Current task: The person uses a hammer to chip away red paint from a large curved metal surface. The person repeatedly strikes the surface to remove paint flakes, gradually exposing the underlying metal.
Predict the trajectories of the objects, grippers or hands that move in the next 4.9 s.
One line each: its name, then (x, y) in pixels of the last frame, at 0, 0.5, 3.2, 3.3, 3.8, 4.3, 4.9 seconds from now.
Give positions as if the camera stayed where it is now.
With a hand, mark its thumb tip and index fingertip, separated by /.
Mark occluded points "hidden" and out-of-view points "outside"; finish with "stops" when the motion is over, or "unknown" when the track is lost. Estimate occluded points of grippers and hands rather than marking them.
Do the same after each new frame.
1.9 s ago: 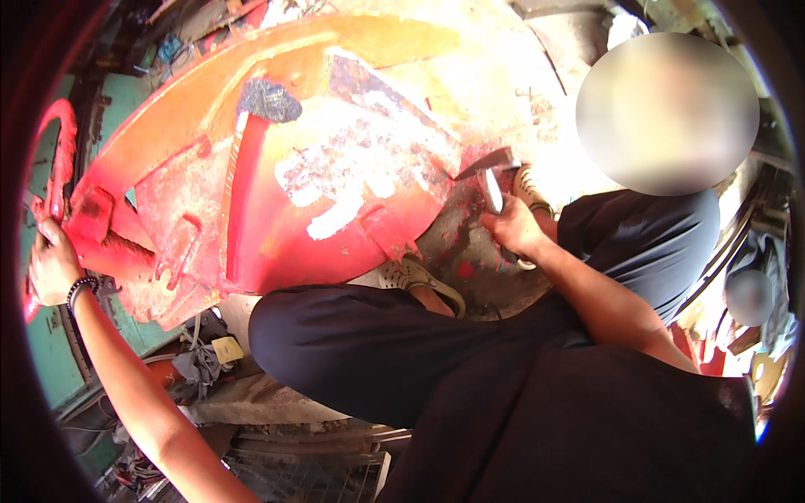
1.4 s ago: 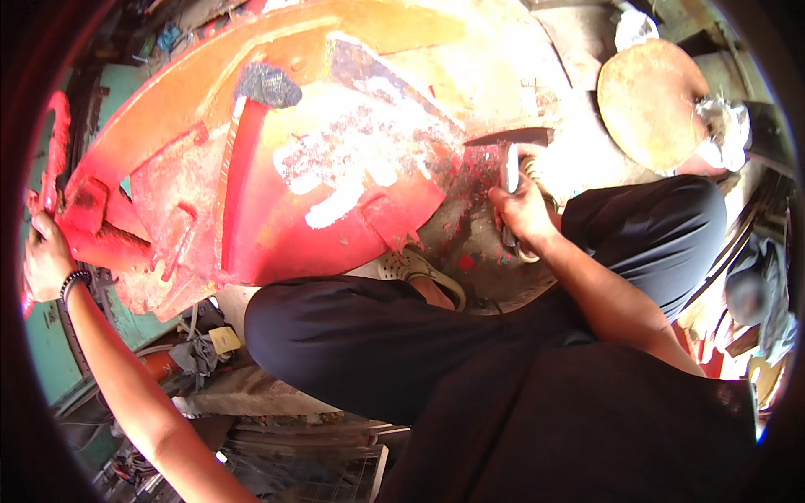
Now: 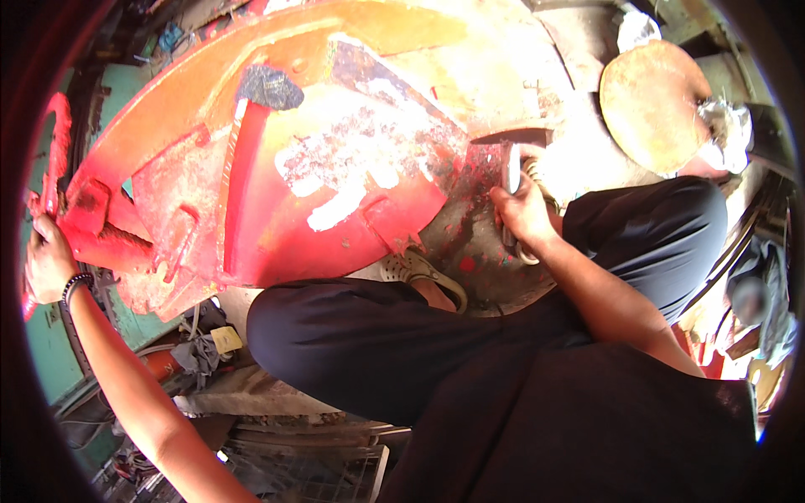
metal chipping hammer: (513, 169) (508, 169) (502, 170) (500, 164) (502, 129) (500, 160) (497, 159)
right hand: (495, 194)/(495, 192) (492, 193)/(494, 191) (489, 197)/(490, 193) (490, 188)/(491, 185) (509, 167)/(519, 146) (486, 185)/(491, 182) (475, 177)/(484, 175)

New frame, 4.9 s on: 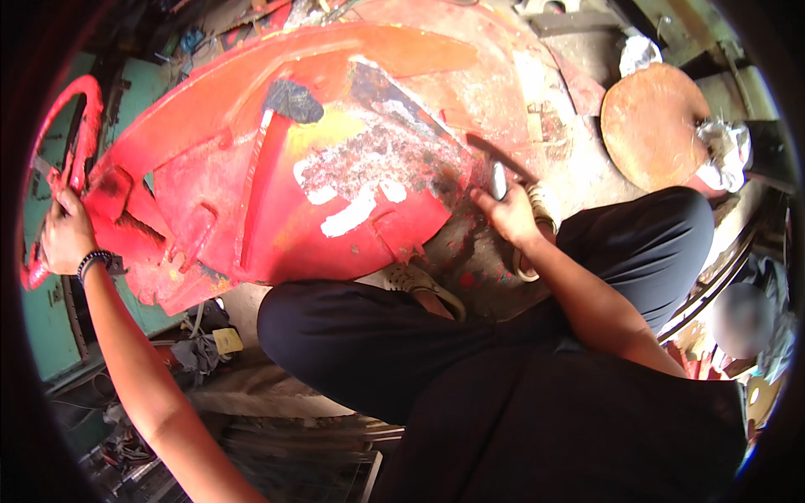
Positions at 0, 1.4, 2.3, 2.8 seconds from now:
metal chipping hammer: (498, 180) (492, 181) (490, 195) (491, 193)
right hand: (477, 196)/(486, 194) (481, 201)/(487, 195) (480, 214)/(487, 212) (478, 212)/(483, 211)

